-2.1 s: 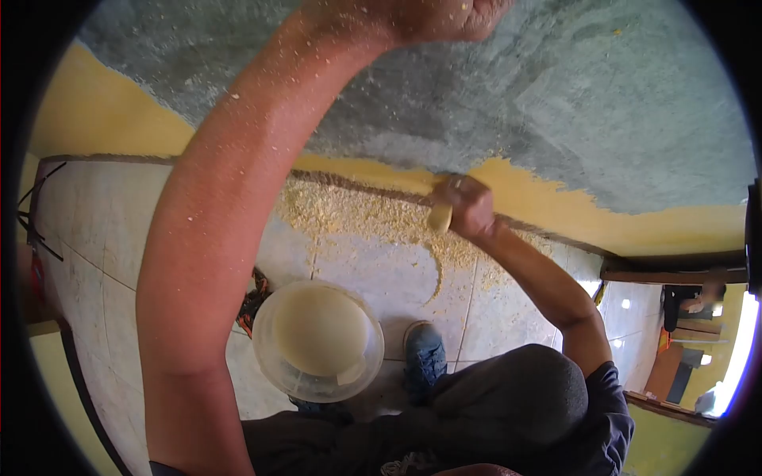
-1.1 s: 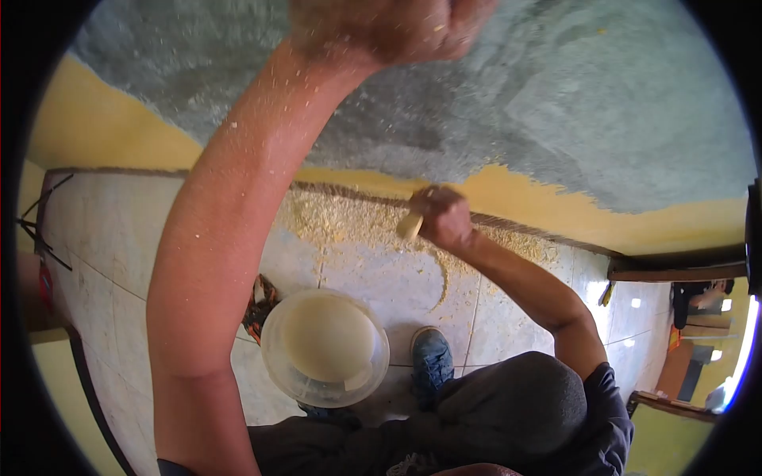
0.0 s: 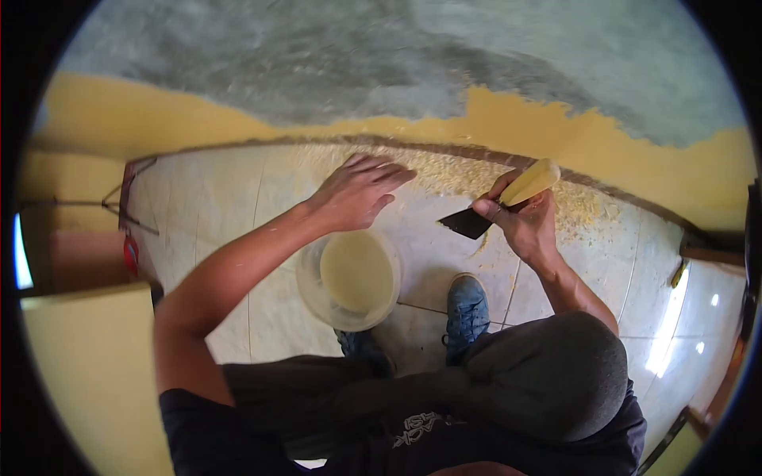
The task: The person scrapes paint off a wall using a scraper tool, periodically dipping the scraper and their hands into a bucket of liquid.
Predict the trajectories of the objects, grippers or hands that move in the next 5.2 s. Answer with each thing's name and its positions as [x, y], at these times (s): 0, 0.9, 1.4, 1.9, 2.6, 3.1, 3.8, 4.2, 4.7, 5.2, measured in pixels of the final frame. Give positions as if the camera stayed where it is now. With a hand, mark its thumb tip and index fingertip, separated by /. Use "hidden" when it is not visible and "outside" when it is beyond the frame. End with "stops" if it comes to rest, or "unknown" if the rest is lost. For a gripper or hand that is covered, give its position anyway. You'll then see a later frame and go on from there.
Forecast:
paint scraper with pale wooden handle: [498, 203] [359, 284] [360, 266] [391, 261] [548, 138] [526, 125] [510, 127] [511, 135] [502, 135] [499, 132]
left hand: [390, 202]/[410, 181] [362, 286]/[369, 279] [355, 281]/[362, 272] [363, 281]/[365, 274] [355, 62]/[378, 21] outside unknown
right hand: [472, 206]/[487, 202] [366, 285]/[358, 282] [358, 277]/[354, 268] [378, 274]/[377, 264] [509, 101]/[517, 107] [507, 114]/[496, 106] [502, 114]/[492, 111] [497, 105]/[492, 110] [489, 123]/[481, 114] [483, 115]/[479, 109]

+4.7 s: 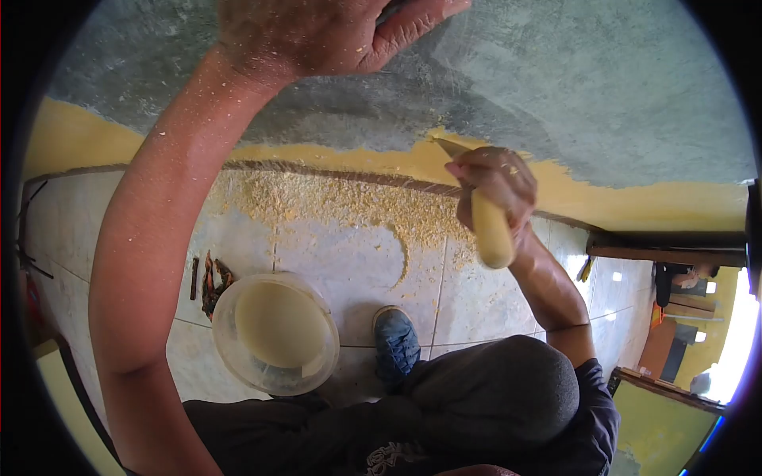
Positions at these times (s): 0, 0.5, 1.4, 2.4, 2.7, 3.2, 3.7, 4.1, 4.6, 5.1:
paint scraper with pale wooden handle: [481, 194] [482, 192] [486, 184] [497, 197] [505, 193] [490, 192] [471, 189] [482, 182] [507, 184] [519, 230]
right hand: [463, 177]/[461, 168] [460, 168]/[464, 165] [451, 174]/[459, 170] [464, 167]/[465, 164] [464, 168]/[463, 163] [454, 167]/[451, 165] [440, 170]/[444, 163] [450, 154]/[450, 161] [468, 159]/[480, 158] [490, 210]/[508, 214]

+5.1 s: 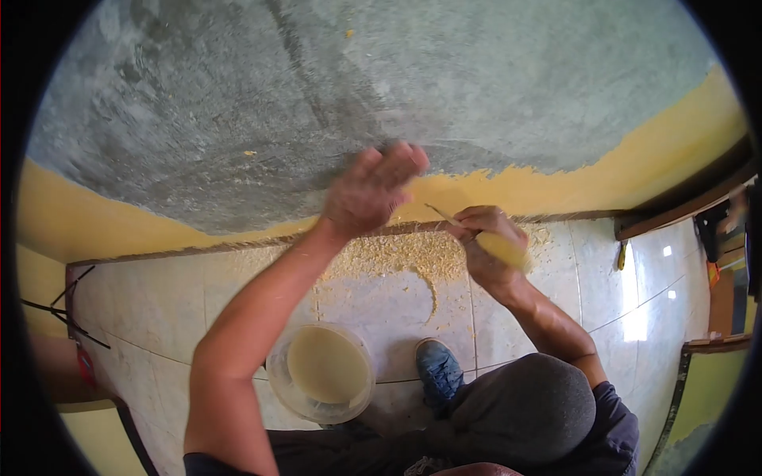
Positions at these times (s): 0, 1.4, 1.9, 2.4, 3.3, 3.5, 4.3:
paint scraper with pale wooden handle: [479, 236] [350, 333] [412, 305] [383, 257] [464, 201] [459, 199] [461, 210]
left hand: [406, 199]/[422, 161] [345, 366]/[369, 367] [319, 375]/[333, 366] [320, 332]/[327, 319] [380, 95]/[395, 34] [377, 99]/[393, 38] unknown
right hand: [450, 227]/[463, 226] [345, 350]/[346, 339] [398, 318]/[401, 314] [404, 269]/[398, 261] [442, 188]/[456, 192] [434, 191]/[449, 198] [427, 200]/[440, 206]

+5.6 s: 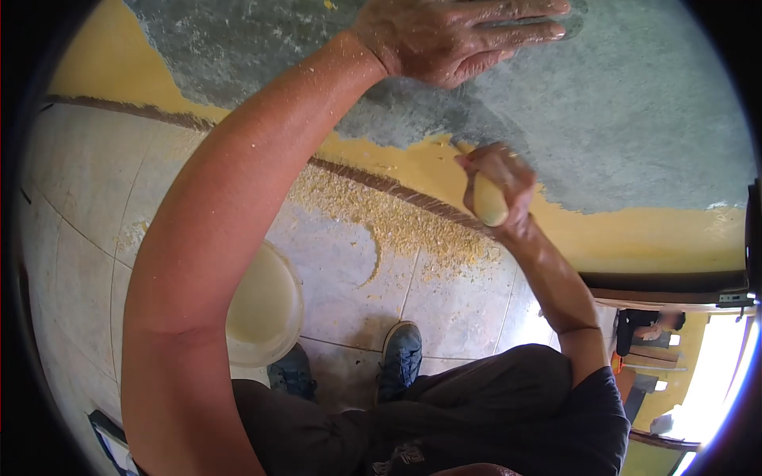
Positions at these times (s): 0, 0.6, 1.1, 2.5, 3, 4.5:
paint scraper with pale wooden handle: [482, 183] [490, 180] [473, 184] [480, 176] [484, 177] [451, 178]
right hand: [462, 160]/[469, 168] [460, 162]/[464, 166] [449, 169]/[457, 171] [447, 166]/[459, 166] [447, 167]/[455, 163] [428, 173]/[438, 162]

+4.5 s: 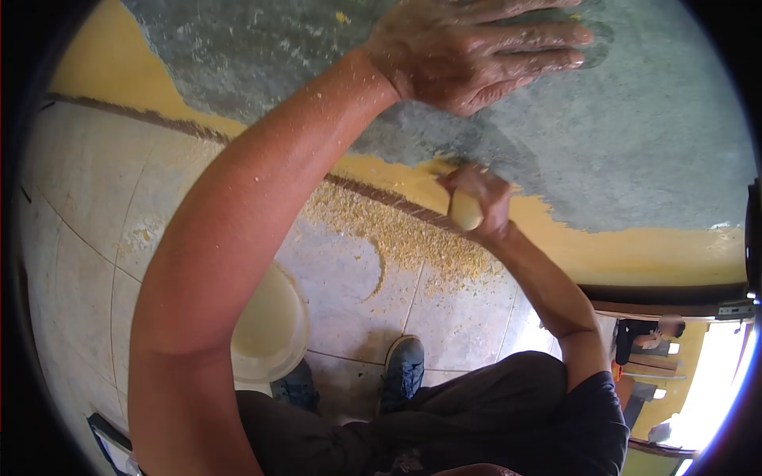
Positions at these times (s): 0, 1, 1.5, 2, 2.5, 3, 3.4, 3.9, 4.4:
paint scraper with pale wooden handle: [461, 200] [487, 248] [385, 293] [236, 311] [219, 294] [251, 276] [479, 120] [425, 152] [419, 148]
left hand: [526, 77]/[581, 60] [390, 209]/[437, 193] [316, 343]/[331, 265] [216, 331]/[227, 293] [243, 311]/[239, 284] [283, 284]/[278, 277] [487, 141]/[483, 133] [437, 154]/[447, 163] [428, 151]/[440, 156]
right hand: [438, 194]/[449, 184] [474, 248]/[482, 246] [381, 300]/[382, 300] [252, 321]/[248, 318] [232, 322]/[223, 290] [413, 290]/[384, 265] [555, 169]/[582, 120] [544, 147]/[589, 101] [540, 148]/[585, 100]

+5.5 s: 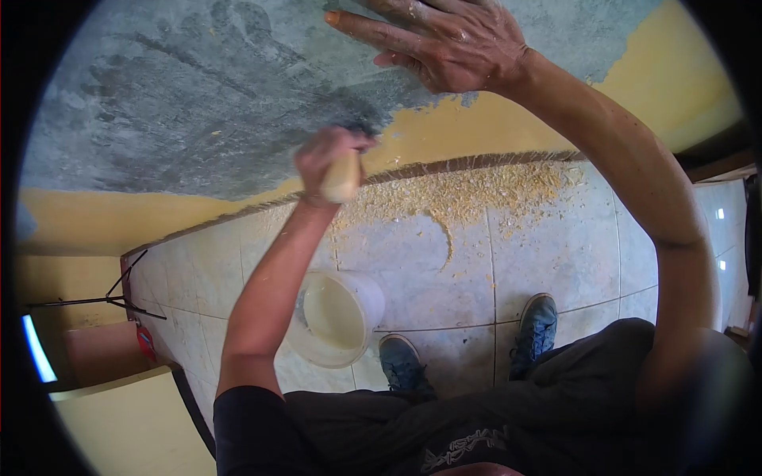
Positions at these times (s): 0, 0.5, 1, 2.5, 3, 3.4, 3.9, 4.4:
paint scraper with pale wooden handle: [346, 161] [347, 166] [340, 163] [350, 170] [340, 165] [330, 173] [335, 161] [356, 170]
left hand: [376, 142]/[366, 147] [363, 148]/[357, 151] [365, 142]/[357, 147] [355, 153]/[355, 154] [357, 148]/[349, 151] [356, 145]/[352, 149] [351, 141]/[349, 147] [361, 150]/[360, 153]

